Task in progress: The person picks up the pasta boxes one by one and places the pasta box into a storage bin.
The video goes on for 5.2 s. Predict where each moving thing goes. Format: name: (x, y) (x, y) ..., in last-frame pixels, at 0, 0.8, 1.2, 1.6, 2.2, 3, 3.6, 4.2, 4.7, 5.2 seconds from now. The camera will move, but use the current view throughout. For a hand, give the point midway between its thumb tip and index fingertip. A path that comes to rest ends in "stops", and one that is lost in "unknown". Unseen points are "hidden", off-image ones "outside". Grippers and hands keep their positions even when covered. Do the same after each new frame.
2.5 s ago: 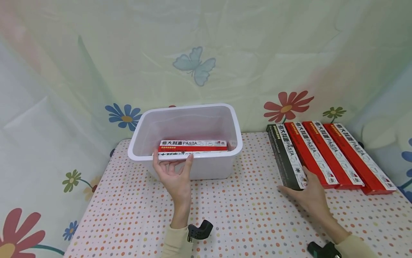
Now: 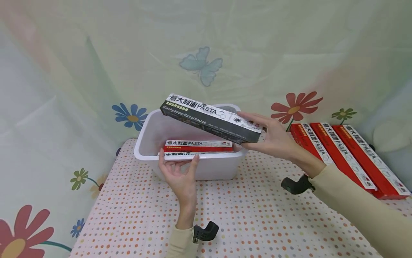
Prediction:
black and white pasta box: (211, 119) (191, 142) (191, 142) (191, 144) (192, 144) (194, 149) stops
red and white pasta box: (313, 147) (313, 147) (313, 147) (313, 147) (313, 147) (313, 147) (313, 147) (313, 147) (325, 151) (321, 148)
right hand: (249, 129) (222, 139) (222, 139) (223, 140) (223, 141) (311, 139) (355, 172) (347, 174) (342, 177) (337, 176)

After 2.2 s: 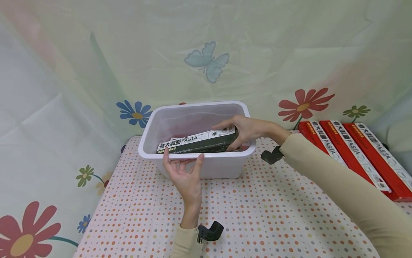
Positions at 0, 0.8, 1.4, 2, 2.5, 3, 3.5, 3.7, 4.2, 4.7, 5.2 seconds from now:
red and white pasta box: (322, 146) (322, 146) (322, 146) (322, 146) (347, 156) (341, 152) (338, 152) (339, 153) (353, 142) (319, 110) (233, 111)
right hand: (229, 140) (323, 138) (369, 174) (360, 175) (354, 178) (348, 177) (352, 179) (353, 177) (361, 168) (340, 139) (274, 118)

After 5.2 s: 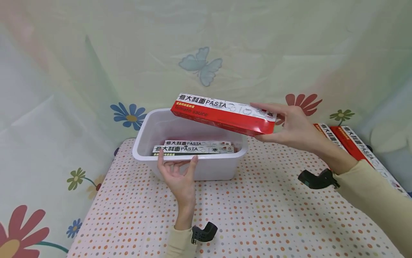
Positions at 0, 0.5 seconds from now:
red and white pasta box: (223, 115) (197, 123)
right hand: (264, 121) (229, 117)

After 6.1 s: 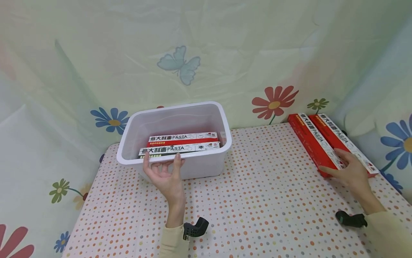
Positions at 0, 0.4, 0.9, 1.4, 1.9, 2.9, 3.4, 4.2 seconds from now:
red and white pasta box: (315, 145) (316, 144) (315, 144) (310, 146) (289, 130) (183, 131) (173, 142) (174, 142)
right hand: (341, 158) (341, 161) (342, 161) (338, 162) (321, 145) (219, 127) (207, 136) (208, 136)

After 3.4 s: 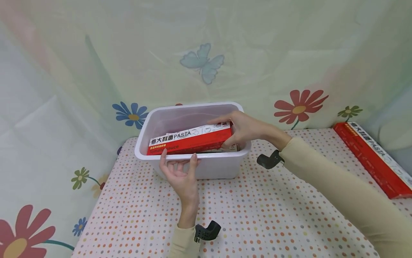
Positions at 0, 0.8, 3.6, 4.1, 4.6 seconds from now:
red and white pasta box: (374, 159) (374, 159) hidden (345, 150) (279, 114)

